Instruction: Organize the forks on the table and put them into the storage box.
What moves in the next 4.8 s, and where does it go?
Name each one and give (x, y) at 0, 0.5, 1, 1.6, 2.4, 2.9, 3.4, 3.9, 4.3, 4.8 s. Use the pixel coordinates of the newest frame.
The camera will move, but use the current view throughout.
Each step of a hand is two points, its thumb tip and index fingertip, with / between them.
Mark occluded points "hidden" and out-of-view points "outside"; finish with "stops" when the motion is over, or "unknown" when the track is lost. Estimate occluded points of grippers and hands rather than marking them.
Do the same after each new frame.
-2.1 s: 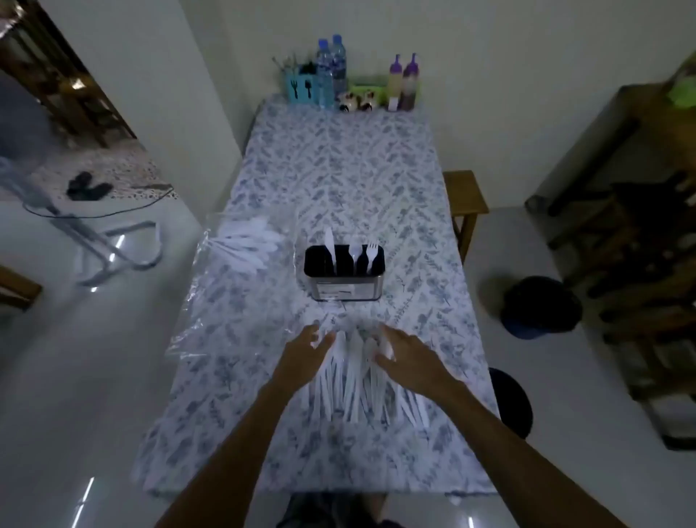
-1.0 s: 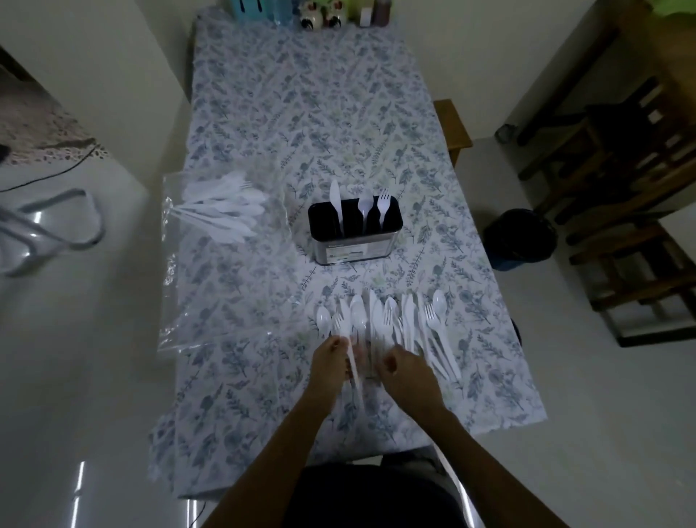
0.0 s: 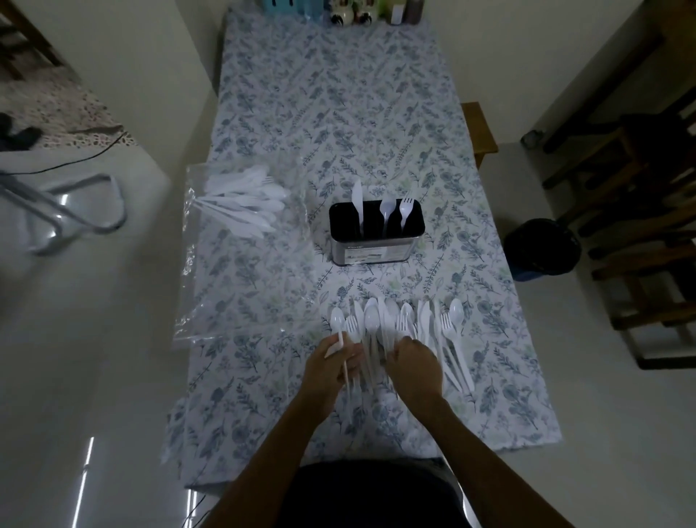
bunch of white plastic knives: (346, 372) (358, 379) (354, 378) (354, 384) (345, 365) (376, 390) (388, 393) (398, 382) (390, 384) (378, 392)
left hand: (350, 346)/(354, 338) (356, 349)/(359, 341) (351, 348)/(346, 333) (348, 353)/(345, 335) (333, 347)/(328, 330) (369, 356)/(361, 331) (385, 361)/(375, 342) (394, 354)/(384, 333) (383, 350)/(382, 336) (376, 346)/(375, 345)
right hand: (393, 347)/(397, 354) (358, 372)/(359, 371) (391, 342)/(394, 334) (359, 368)/(354, 364) (358, 374)/(353, 369) (398, 372)/(397, 372) (431, 365)/(437, 367) (421, 391)/(425, 377) (418, 374)/(424, 377) (421, 372)/(423, 369)

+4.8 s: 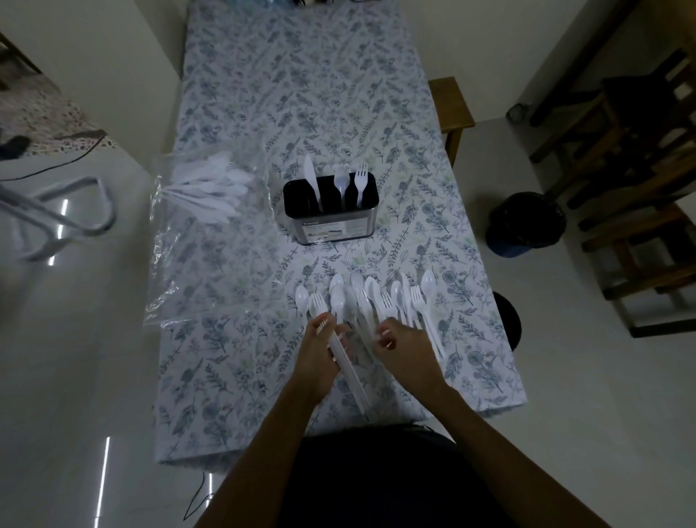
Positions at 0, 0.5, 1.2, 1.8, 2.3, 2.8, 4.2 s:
bunch of white plastic knives: (345, 365) (342, 368) (343, 354) (338, 366) (323, 336) (318, 329) (360, 321)
left hand: (335, 318)/(336, 318) (340, 324)/(339, 320) (346, 316)/(353, 321) (338, 317)/(338, 322) (302, 296)/(301, 304) (340, 312)/(338, 326) (377, 328)/(371, 325)
right hand: (379, 340)/(380, 338) (389, 327)/(394, 328) (359, 347)/(363, 354) (384, 333)/(387, 332) (376, 316)/(360, 337) (360, 317)/(360, 336) (363, 279)/(348, 287)

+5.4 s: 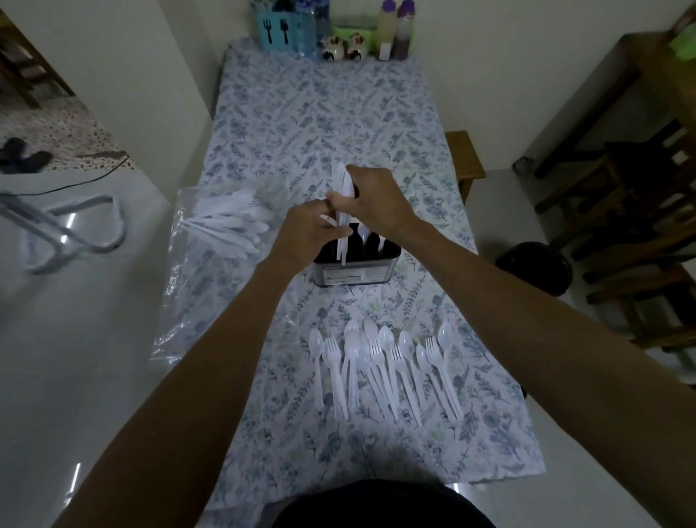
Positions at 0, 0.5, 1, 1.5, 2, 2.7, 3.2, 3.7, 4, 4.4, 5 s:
bunch of white plastic knives: (343, 207) (341, 213) (342, 226) stops
bunch of white plastic forks: (389, 376) (389, 376) (389, 376) (389, 376) (442, 370) (361, 429) (347, 418) (337, 418) (301, 424) (313, 425) (311, 425)
left hand: (349, 234)/(332, 232) (347, 243)/(330, 248) (335, 267)/(317, 253) (369, 371)/(371, 372) (369, 373)/(372, 375) (357, 377)/(359, 381) (333, 380)/(337, 379) (325, 375)/(332, 380) (296, 381)/(297, 384) (316, 377)/(315, 383) (309, 383)/(313, 388)
right hand: (332, 194)/(358, 198) (330, 208)/(352, 213) (386, 239)/(398, 233) (441, 381)/(459, 387) (442, 387)/(453, 390) (409, 398)/(417, 395) (381, 385)/(394, 381) (351, 402)/(359, 406) (335, 387)/(341, 387) (347, 394)/(355, 400) (381, 390)/(382, 371)

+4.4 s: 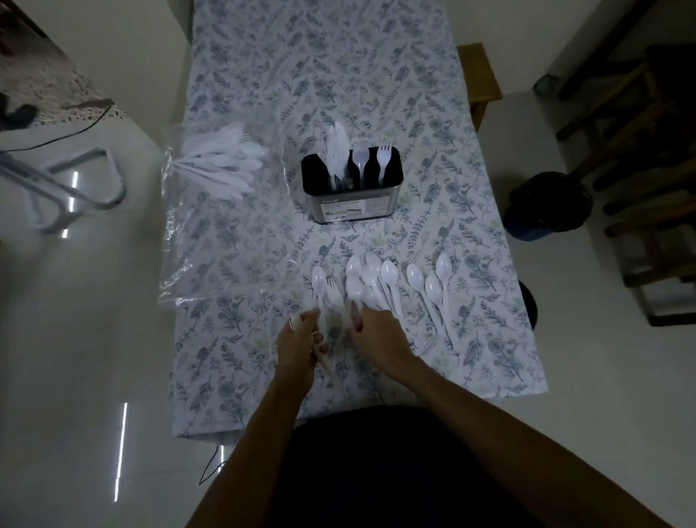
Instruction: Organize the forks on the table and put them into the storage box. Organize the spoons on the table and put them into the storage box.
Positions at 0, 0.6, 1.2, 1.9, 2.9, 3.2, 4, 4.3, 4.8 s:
bunch of white plastic forks: (316, 353) (315, 353) (345, 351) (391, 136) (384, 155) stops
bunch of white plastic spoons: (386, 292) (386, 292) (386, 292) (386, 292) (386, 292) (386, 292) (387, 324) (374, 326) (387, 312)
left hand: (319, 311)/(318, 317) (313, 317)/(317, 322) (336, 292)/(373, 332) (387, 151)/(378, 145) (391, 177)/(381, 172) (390, 243)/(379, 236) (381, 295)/(388, 290) (378, 296)/(379, 295) (380, 290)/(392, 289)
right hand: (351, 326)/(359, 331) (385, 321)/(386, 304) (348, 334)/(356, 338) (396, 113)/(400, 109) (393, 166)/(412, 144) (437, 247)/(446, 243) (421, 315)/(436, 313) (435, 322)/(444, 311) (392, 336)/(392, 322)

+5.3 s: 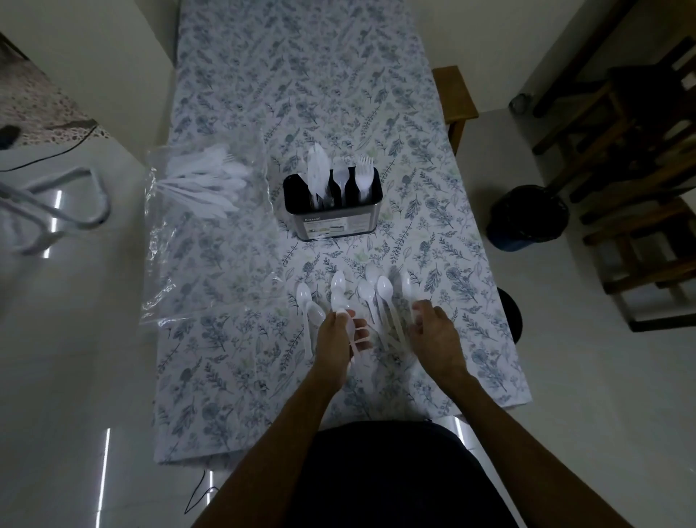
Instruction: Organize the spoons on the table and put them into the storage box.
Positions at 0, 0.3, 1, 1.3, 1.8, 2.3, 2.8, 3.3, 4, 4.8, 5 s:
bunch of white plastic spoons: (351, 337) (352, 334) (347, 352) (348, 354) (336, 357) (322, 362) (323, 358) (322, 364) (311, 357) (283, 361) (276, 371)
left hand: (346, 318)/(356, 319) (338, 299)/(356, 311) (334, 302)/(349, 315) (333, 326)/(343, 331) (339, 316)/(344, 326) (313, 322)/(316, 324) (318, 309)/(328, 319) (298, 315)/(311, 322) (296, 314)/(306, 316) (274, 321)/(288, 327) (270, 331)/(273, 329)
right hand: (414, 325)/(415, 310) (365, 362)/(357, 342) (370, 332)/(368, 319) (358, 336)/(362, 334) (368, 357)/(365, 345) (376, 318)/(382, 311) (356, 355)/(348, 359) (345, 318)/(358, 324) (339, 327)/(347, 329) (285, 360)/(291, 362) (321, 338)/(332, 332)

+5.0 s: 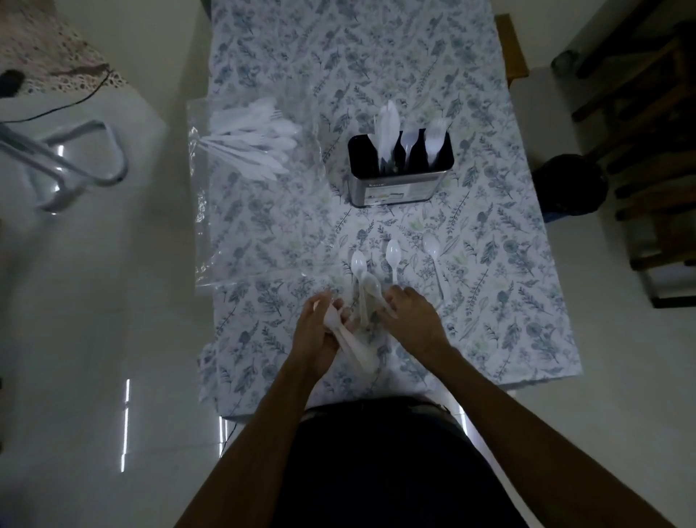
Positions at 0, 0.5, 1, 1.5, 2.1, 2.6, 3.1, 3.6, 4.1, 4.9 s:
bunch of white plastic spoons: (349, 339) (339, 334) (323, 328) (338, 309) (344, 319) (364, 322) (367, 323) (362, 323) (398, 265) (428, 117)
left hand: (331, 298)/(334, 296) (345, 294)/(340, 286) (316, 280)/(320, 279) (312, 264)/(339, 283) (319, 265)/(332, 284) (352, 267)/(364, 281) (354, 267)/(359, 280) (352, 267)/(358, 282) (435, 211)/(430, 222) (450, 88)/(441, 84)
right hand: (382, 307)/(391, 301) (355, 333)/(367, 338) (354, 294)/(368, 282) (333, 316)/(345, 319) (390, 298)/(391, 281) (375, 313)/(371, 313) (446, 289)/(444, 292) (380, 332)/(380, 330) (393, 285)/(384, 283) (410, 140)/(431, 142)

